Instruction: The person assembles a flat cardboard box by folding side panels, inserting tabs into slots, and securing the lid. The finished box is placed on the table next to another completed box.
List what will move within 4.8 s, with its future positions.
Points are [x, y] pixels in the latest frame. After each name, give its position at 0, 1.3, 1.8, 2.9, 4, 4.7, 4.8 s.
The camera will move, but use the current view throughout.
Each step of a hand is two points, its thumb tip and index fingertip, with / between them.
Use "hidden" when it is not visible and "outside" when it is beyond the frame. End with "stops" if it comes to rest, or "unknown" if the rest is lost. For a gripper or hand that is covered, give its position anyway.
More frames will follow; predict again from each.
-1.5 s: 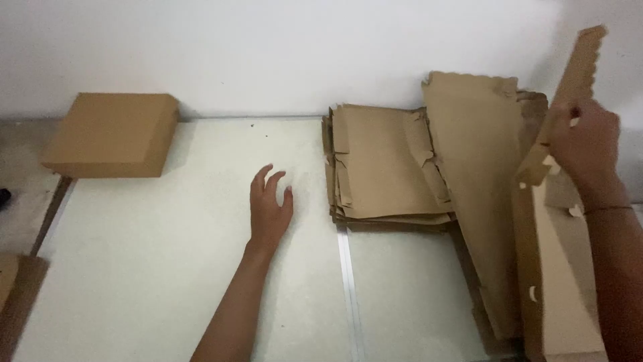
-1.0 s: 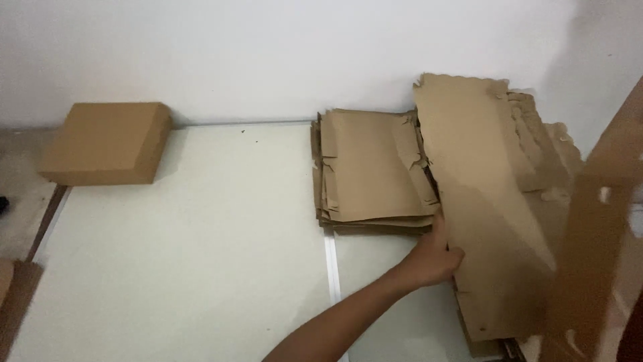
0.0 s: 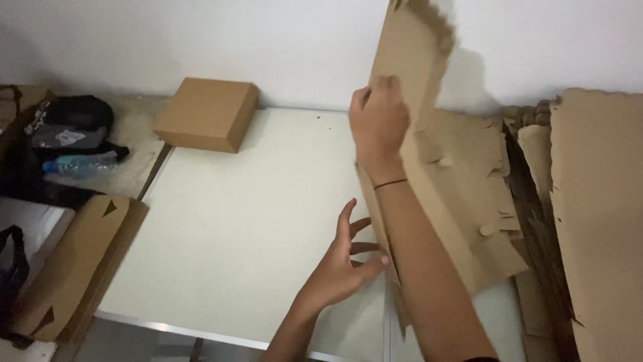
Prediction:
brown cardboard box blank with scalloped lid: [432, 171] [352, 227] [455, 185] [415, 177] [414, 178] [412, 183] [412, 183]
left hand: [385, 256]/[354, 200] [257, 223]/[284, 173] [346, 176]/[360, 155] [315, 246]/[320, 237] [340, 232]/[335, 235] [358, 253]/[358, 248] [359, 253]/[359, 249]
right hand: [371, 91]/[374, 100] [480, 205]/[458, 209] [510, 217]/[521, 220] [422, 232]/[419, 241] [363, 255]/[363, 256] stops

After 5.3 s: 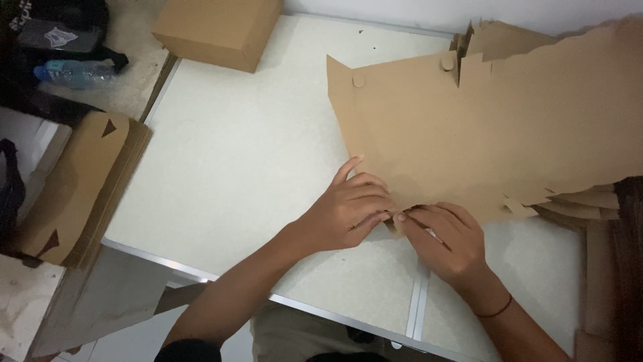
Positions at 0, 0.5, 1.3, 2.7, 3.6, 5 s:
brown cardboard box blank with scalloped lid: [487, 136] [486, 134] [488, 133] [488, 130] [466, 132] [435, 146]
left hand: [394, 217]/[396, 214] [379, 213]/[382, 207] [384, 208]/[395, 207] [387, 213]/[400, 210] [379, 230]/[389, 218] [355, 239]/[375, 234]
right hand: [397, 221]/[399, 221] [390, 219]/[390, 220] [397, 216]/[395, 220] [396, 214]/[394, 221] [388, 241]/[386, 240] [384, 262]/[378, 278]

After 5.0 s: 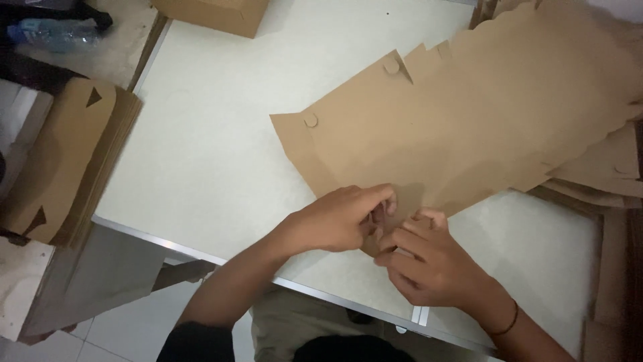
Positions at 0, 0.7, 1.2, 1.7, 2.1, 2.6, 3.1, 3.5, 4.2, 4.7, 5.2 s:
brown cardboard box blank with scalloped lid: [457, 126] [460, 126] [477, 120] [485, 130] [459, 152] [424, 112] [424, 81] [402, 79] [407, 82] [450, 63] [421, 27]
left hand: [364, 224]/[385, 219] [380, 230]/[390, 233] [323, 120]/[330, 116] [290, 80]/[323, 97] [326, 121]/[357, 92] [295, 160]/[274, 69] [376, 180]/[393, 144] [405, 192]/[405, 180] [423, 204]/[426, 177] [496, 104]/[482, 111] [496, 37]/[492, 27]
right hand: [394, 248]/[388, 265] [405, 235]/[392, 245] [395, 249]/[411, 252] [441, 257]/[485, 266] [441, 322]/[477, 288] [504, 246]/[519, 230] [458, 192]/[467, 187] [452, 186]/[451, 176] [445, 195]/[439, 186] [457, 179]/[527, 121] [576, 36]/outside

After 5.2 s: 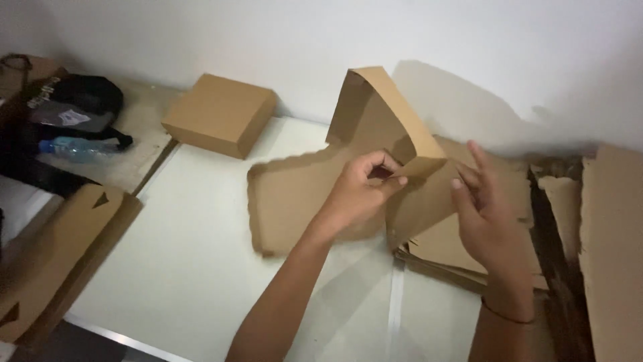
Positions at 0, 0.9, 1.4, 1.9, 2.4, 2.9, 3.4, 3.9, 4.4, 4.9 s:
brown cardboard box blank with scalloped lid: [362, 171] [360, 201] [347, 203] [343, 204] stops
left hand: [408, 181]/[405, 174] [394, 163]/[397, 163] [407, 173]/[408, 168] [407, 175]/[410, 171] [408, 174]/[410, 169] [411, 171]/[416, 172] [410, 168]/[418, 174] [410, 171]/[413, 169] [414, 176]/[417, 167] [412, 178]/[415, 176]
right hand: [451, 184]/[469, 144] [444, 172]/[443, 176] [427, 167]/[424, 169] [424, 167]/[420, 167] [425, 170]/[411, 163] [432, 176]/[414, 170] [433, 179]/[417, 176] [437, 177]/[424, 169] [428, 182]/[426, 186] [424, 173]/[420, 182]

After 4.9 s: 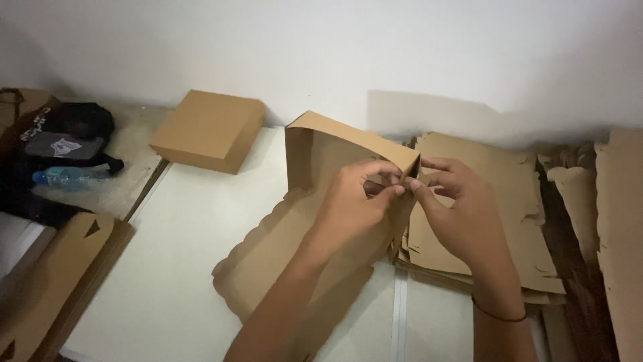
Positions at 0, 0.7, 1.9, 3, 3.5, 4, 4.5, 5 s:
brown cardboard box blank with scalloped lid: [325, 223] [321, 220] [318, 223] [322, 220] [342, 206] [445, 88] [431, 89] [420, 142]
left hand: [398, 187]/[402, 185] [399, 186]/[402, 183] [391, 184]/[399, 178] [398, 192]/[410, 188] [408, 218]/[413, 191] [427, 241]/[410, 250] [369, 160]/[360, 181] [368, 197]/[362, 178]
right hand: [412, 181]/[409, 190] [419, 178]/[415, 176] [395, 186]/[408, 173] [407, 199]/[405, 160] [484, 184]/[471, 152] [572, 179]/[596, 130] [598, 162]/[583, 129] [594, 151]/[553, 134]

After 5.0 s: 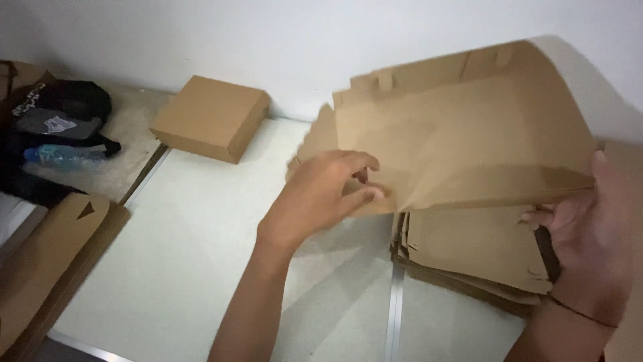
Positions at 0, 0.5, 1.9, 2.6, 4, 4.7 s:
brown cardboard box blank with scalloped lid: [432, 141] [415, 150] [391, 189] [396, 186] [390, 184] [391, 184]
left hand: [381, 191]/[374, 172] [358, 186]/[361, 199] [377, 196]/[389, 212] [385, 192]/[396, 206] [384, 193]/[398, 198] [390, 198]/[400, 197]
right hand: [599, 159]/[559, 141] [588, 155]/[546, 164] [401, 210]/[395, 214] [406, 212]/[399, 213] [404, 216]/[397, 216] [403, 222]/[398, 220]

